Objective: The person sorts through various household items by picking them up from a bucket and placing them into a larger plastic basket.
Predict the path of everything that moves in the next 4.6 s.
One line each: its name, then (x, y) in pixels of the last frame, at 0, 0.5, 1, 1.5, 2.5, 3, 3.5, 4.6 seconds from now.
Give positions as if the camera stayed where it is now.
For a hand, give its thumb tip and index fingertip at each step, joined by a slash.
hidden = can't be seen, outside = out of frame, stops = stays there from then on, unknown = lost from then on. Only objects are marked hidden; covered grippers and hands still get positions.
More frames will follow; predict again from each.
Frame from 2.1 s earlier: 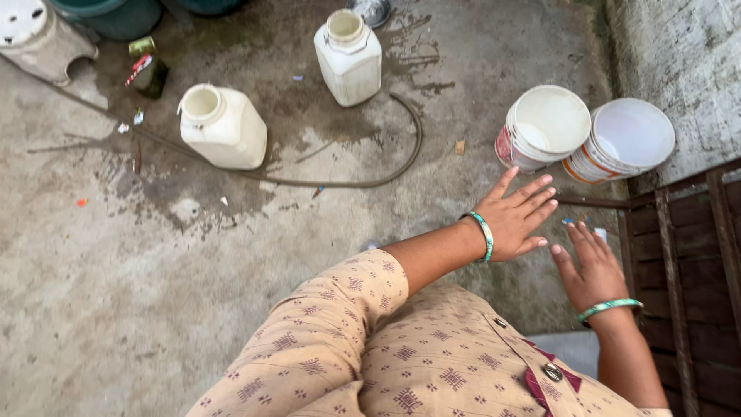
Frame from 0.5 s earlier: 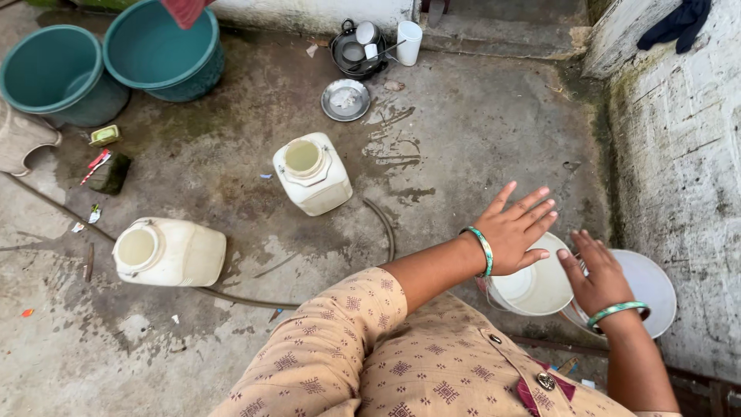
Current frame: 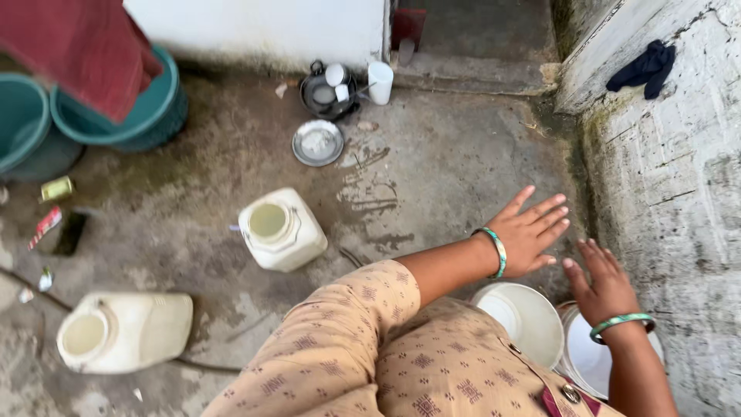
left hand: (549, 261)/(562, 220) (574, 170)/(583, 135) (624, 89)/(627, 56) (625, 43)/(631, 12) outside outside outside outside
right hand: (568, 264)/(580, 243) (585, 199)/(595, 181) (630, 117)/(637, 100) (633, 70)/(641, 57) outside outside outside outside

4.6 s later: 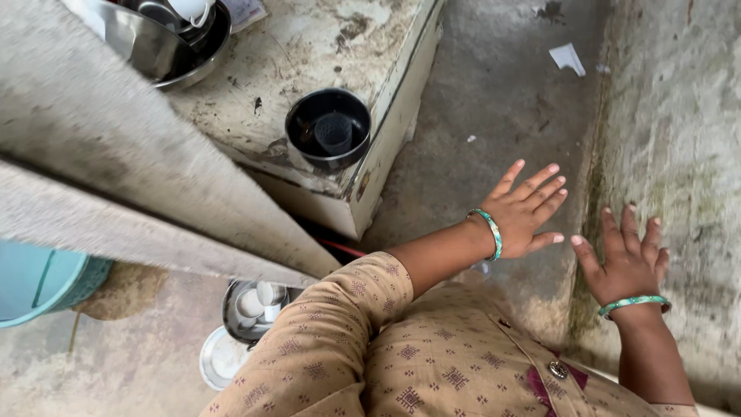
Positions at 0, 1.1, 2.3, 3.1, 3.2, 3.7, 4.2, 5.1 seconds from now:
left hand: (558, 239)/(560, 189) (650, 89)/(636, 54) outside outside outside outside outside outside
right hand: (573, 244)/(607, 213) (645, 101)/(658, 75) (612, 9)/outside outside outside outside outside outside

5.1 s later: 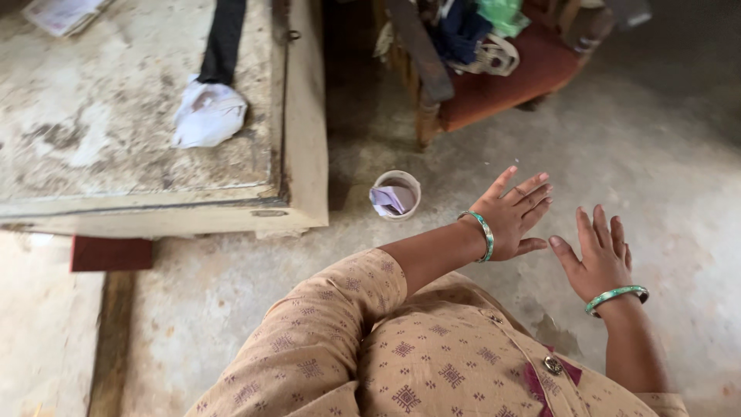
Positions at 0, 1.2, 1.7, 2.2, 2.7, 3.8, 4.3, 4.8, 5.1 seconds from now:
left hand: (545, 247)/(547, 200) (511, 93)/(493, 58) (495, 93)/(461, 71) (474, 138)/(432, 122) (483, 132)/(438, 121) (459, 134)/(426, 151) (433, 173)/(410, 191) (417, 172)/(397, 185) (409, 177)/(390, 193)
right hand: (551, 241)/(581, 210) (527, 98)/(531, 65) (494, 91)/(474, 63) (471, 131)/(445, 106) (476, 124)/(448, 104) (466, 130)/(436, 125) (430, 166)/(407, 165) (410, 167)/(391, 162) (408, 168)/(391, 163)

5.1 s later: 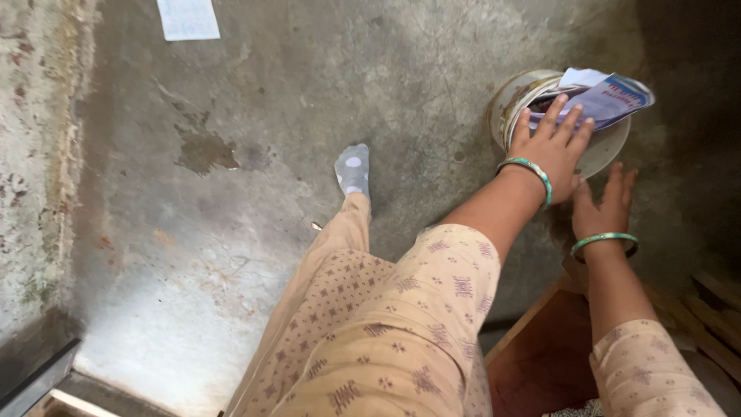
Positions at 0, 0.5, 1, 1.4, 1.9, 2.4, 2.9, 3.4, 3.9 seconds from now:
small white bucket with papers: (563, 123) (563, 123) (563, 123) (563, 123) (563, 123) (545, 166) (602, 235) outside hidden
left hand: (579, 181)/(590, 117) (553, 162)/(577, 102) (560, 187)/(574, 131) (572, 178)/(558, 130) (582, 155)/(559, 101) (543, 164)/(522, 167) (708, 383)/(612, 182) unknown
right hand: (577, 183)/(620, 162) (578, 175)/(619, 160) (588, 165)/(587, 167) (589, 170)/(595, 165) (586, 164)/(601, 157) (575, 220)/(588, 211) (617, 285)/(623, 273) outside outside

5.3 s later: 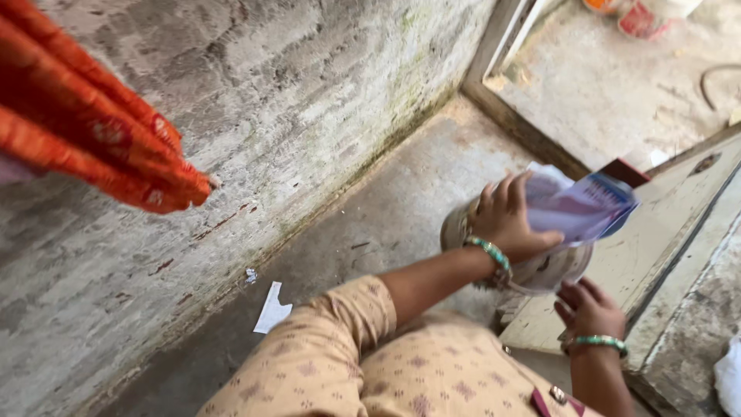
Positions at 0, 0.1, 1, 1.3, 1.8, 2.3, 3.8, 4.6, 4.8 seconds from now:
small white bucket with papers: (530, 234) (528, 222) (615, 160) (647, 147) (656, 128) (634, 80) (727, 25) outside outside
left hand: (557, 241)/(526, 169) (553, 223)/(524, 153) (635, 113)/(591, 96) (672, 94)/(618, 84) (682, 59)/(626, 66) (652, 15)/(614, 24) outside outside outside
right hand: (573, 288)/(577, 281) (566, 268)/(574, 261) (661, 200)/(664, 192) (693, 186)/(697, 179) (700, 170)/(703, 167) (667, 117)/(671, 117) outside outside outside

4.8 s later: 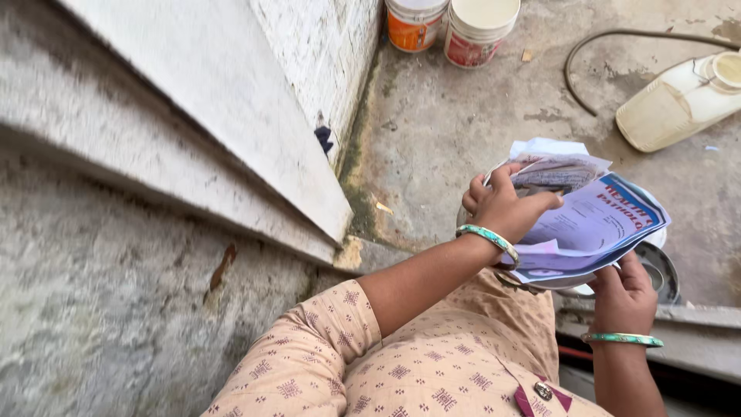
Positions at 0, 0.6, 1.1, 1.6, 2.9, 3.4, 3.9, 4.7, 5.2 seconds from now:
small white bucket with papers: (551, 222) (596, 87) (655, 9) outside outside outside outside outside outside
left hand: (558, 205)/(511, 165) (615, 60)/(560, 44) outside outside outside outside outside outside outside
right hand: (600, 257)/(609, 234) (642, 119)/(649, 102) (697, 45)/(707, 29) outside outside outside outside outside outside

